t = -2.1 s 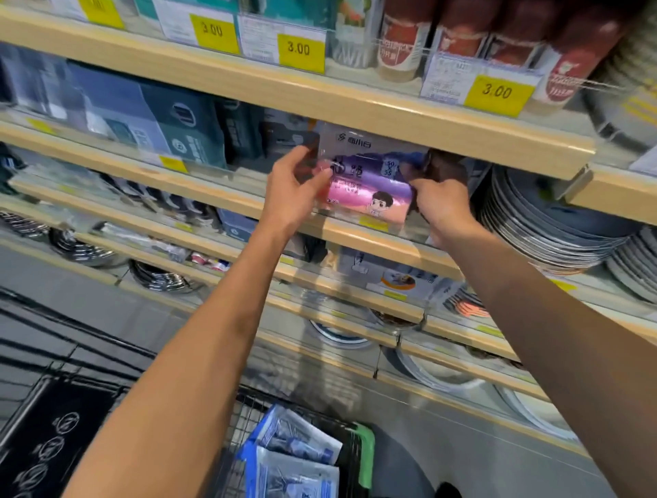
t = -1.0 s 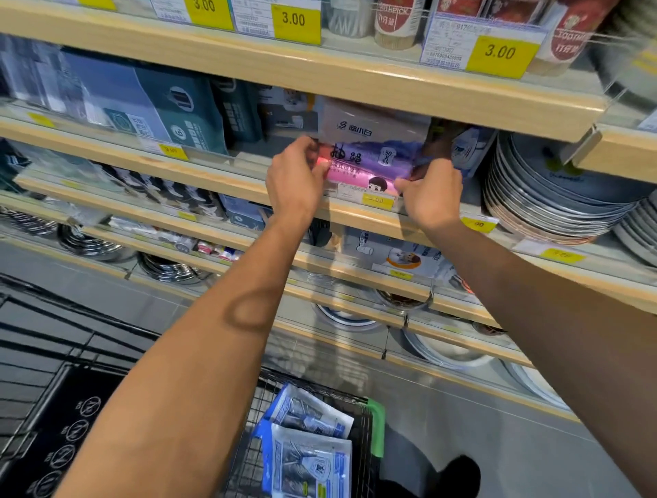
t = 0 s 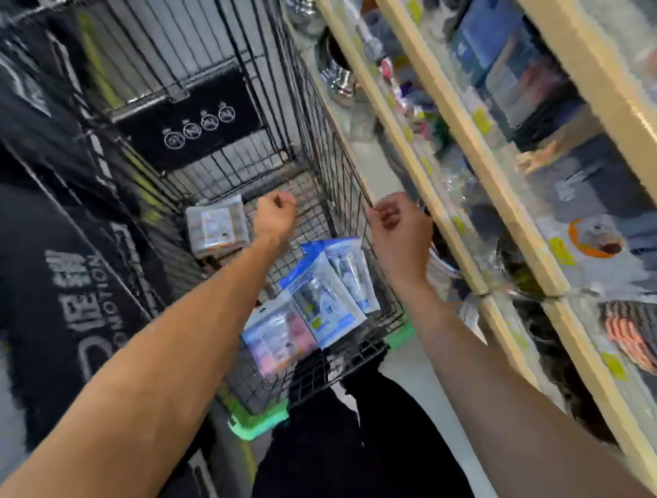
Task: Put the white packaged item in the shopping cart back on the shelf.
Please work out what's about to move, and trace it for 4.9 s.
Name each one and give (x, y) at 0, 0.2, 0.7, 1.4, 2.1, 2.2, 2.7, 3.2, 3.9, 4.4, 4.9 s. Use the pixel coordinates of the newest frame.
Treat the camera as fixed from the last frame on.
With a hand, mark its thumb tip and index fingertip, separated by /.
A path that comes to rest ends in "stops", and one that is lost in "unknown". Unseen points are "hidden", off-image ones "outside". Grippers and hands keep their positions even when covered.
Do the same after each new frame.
white and pink garbage bag pack: (278, 335) (278, 335) (271, 340) (251, 314) (287, 255) (286, 256) (291, 262) (296, 245) (296, 246) (290, 236) (275, 222)
white and grey garbage bag pack: (218, 226) (218, 226) (218, 226) (218, 226) (215, 233) (217, 233) (222, 231) (255, 210) (264, 242) (267, 239) (225, 231)
left hand: (287, 210)/(296, 208) (286, 312)/(280, 300) (274, 341)/(260, 314) (258, 307)/(264, 302) (221, 243)/(182, 245) (229, 247)/(185, 244) (231, 246)/(191, 241) (249, 224)/(239, 216) (267, 258)/(237, 245) (263, 243)/(248, 237) (218, 242)/(220, 223)
right hand: (371, 209)/(376, 210) (335, 277)/(344, 273) (311, 307)/(327, 297) (278, 301)/(290, 274) (305, 267)/(309, 260) (304, 269)/(307, 261) (307, 278)/(311, 268) (306, 259)/(311, 258) (307, 257)/(312, 253) (295, 240)/(302, 248) (269, 237)/(308, 223)

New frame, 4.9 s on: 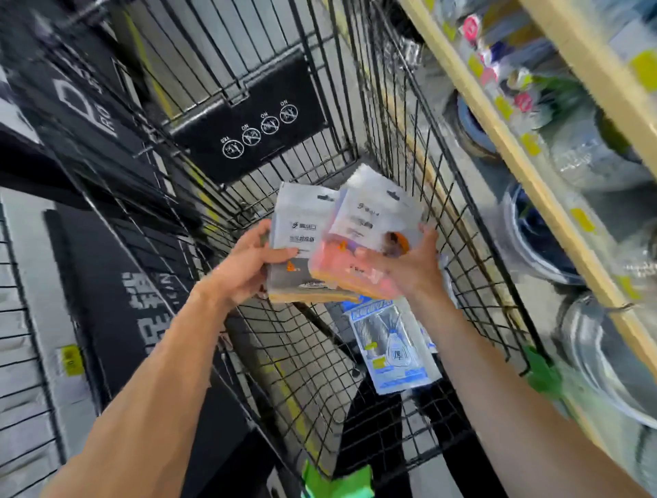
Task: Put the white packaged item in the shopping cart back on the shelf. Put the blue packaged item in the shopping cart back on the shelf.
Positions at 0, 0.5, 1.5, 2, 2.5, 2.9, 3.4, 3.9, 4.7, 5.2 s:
white and pink garbage bag pack: (366, 232) outside hidden hidden hidden hidden hidden hidden hidden hidden
white and grey garbage bag pack: (301, 243) (587, 9) hidden hidden hidden hidden hidden hidden hidden hidden
blue and white garbage bag pack: (435, 323) (435, 323) (435, 323) (435, 323) (435, 323) (435, 323) (435, 323) (435, 323) (435, 323) (430, 294)
left hand: (297, 258)/(296, 235) (606, 78)/(517, 54) unknown
right hand: (356, 250)/(400, 229) outside unknown

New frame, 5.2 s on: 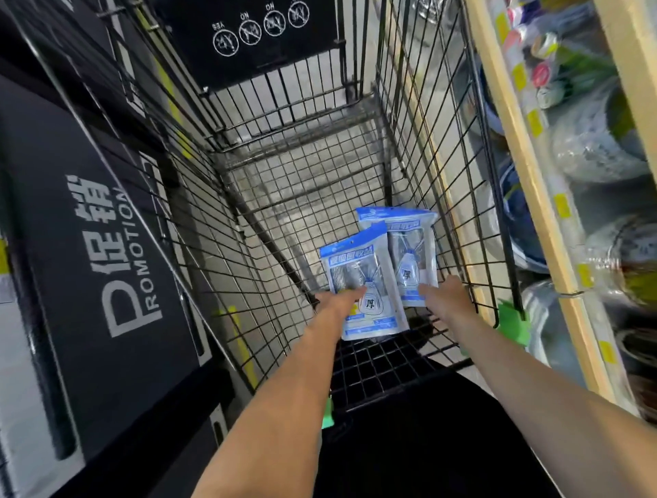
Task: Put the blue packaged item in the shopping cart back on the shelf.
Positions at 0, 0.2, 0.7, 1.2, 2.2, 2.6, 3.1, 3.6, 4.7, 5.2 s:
blue and white garbage bag pack: (362, 282) (363, 283) (328, 256) (307, 249) outside outside outside outside hidden hidden
blue and white garbage bag pack: (409, 254) (407, 252) (390, 253) (365, 260) outside hidden outside hidden hidden hidden
left hand: (371, 285)/(325, 295) (374, 284)/(332, 298) (329, 276)/(311, 266) (309, 265)/(294, 253) outside unknown
right hand: (419, 285)/(443, 281) (410, 280)/(432, 271) (403, 285)/(412, 277) (363, 276)/(384, 272) outside unknown

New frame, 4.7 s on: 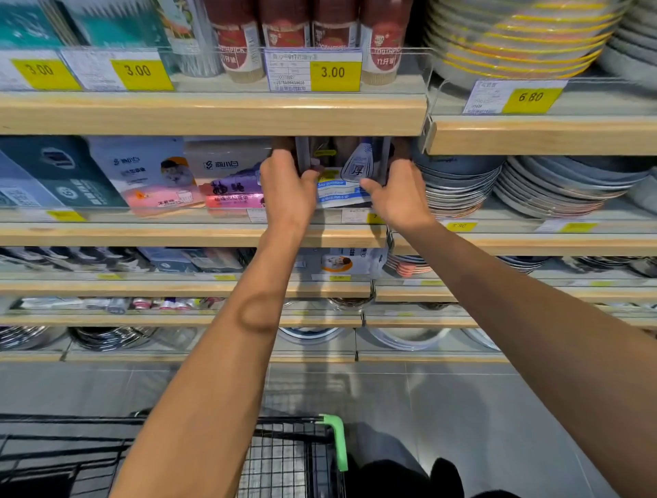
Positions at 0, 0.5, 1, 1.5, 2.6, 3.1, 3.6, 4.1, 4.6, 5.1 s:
left hand: (311, 165)/(297, 167) (322, 226)/(297, 201) (336, 203)/(299, 173) (336, 211)/(321, 187) (214, 202)/(205, 183) (108, 181)/(105, 182) (94, 179)/(103, 184) (97, 183)/(106, 183) (95, 178)/(115, 188) (85, 188)/(101, 186)
right hand: (366, 175)/(384, 170) (377, 221)/(401, 197) (377, 189)/(393, 182) (371, 186)/(383, 197) (278, 193)/(281, 189) (178, 205)/(175, 210) (181, 205)/(199, 189) (177, 186)/(182, 190) (169, 180)/(201, 197) (230, 176)/(251, 174)

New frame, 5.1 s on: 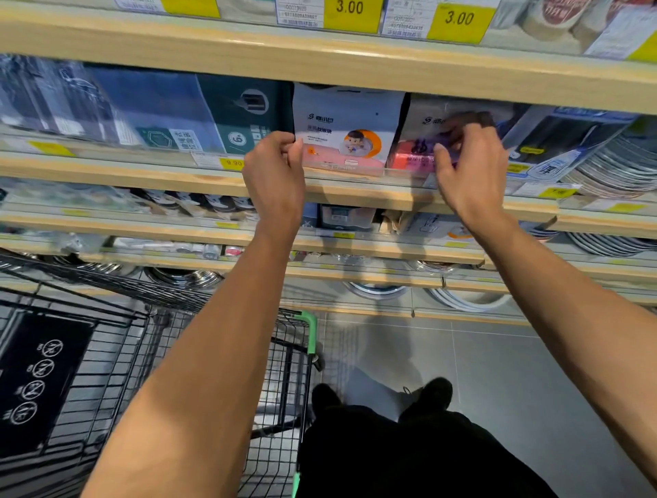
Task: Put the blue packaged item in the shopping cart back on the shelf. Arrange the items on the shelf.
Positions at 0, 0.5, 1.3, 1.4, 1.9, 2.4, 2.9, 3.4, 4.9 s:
purple and pink garbage bag pack: (439, 133) (452, 135) hidden hidden hidden hidden hidden hidden (94, 97)
white and pink garbage bag pack: (346, 130) (347, 131) hidden hidden hidden hidden hidden hidden (93, 99)
black wire shopping cart: (133, 370) (133, 370) (169, 386) (171, 381) (116, 391) outside outside outside outside
left hand: (290, 139)/(295, 137) (309, 153)/(315, 156) outside outside outside outside outside outside outside
right hand: (445, 139)/(457, 138) (435, 172)/(430, 160) (309, 329)/(309, 317) (315, 321)/(312, 315) (230, 339)/(240, 336) (71, 352)/(86, 342) outside outside (29, 138)/(49, 128)

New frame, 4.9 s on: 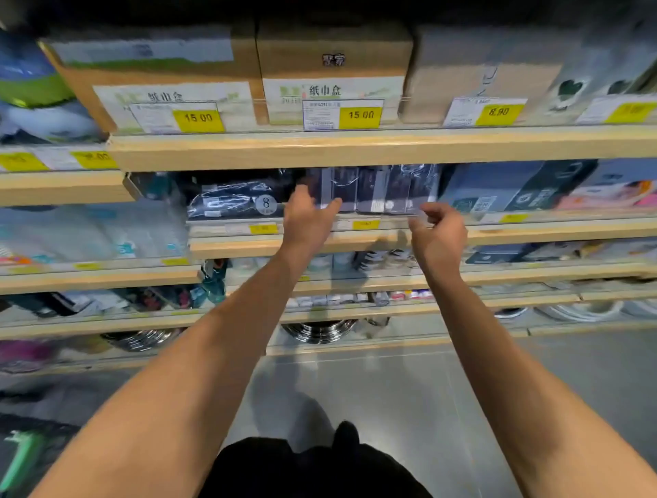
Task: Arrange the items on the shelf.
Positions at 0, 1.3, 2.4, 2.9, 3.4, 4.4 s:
left hand: (339, 199)/(322, 200) (221, 229)/(227, 214) (126, 256)/(122, 250) (136, 250)/(143, 241) (13, 252)/outside outside
right hand: (414, 219)/(418, 209) (284, 216)/(272, 213) (158, 279)/(166, 255) (154, 269)/(166, 248) (77, 265)/(73, 241) outside

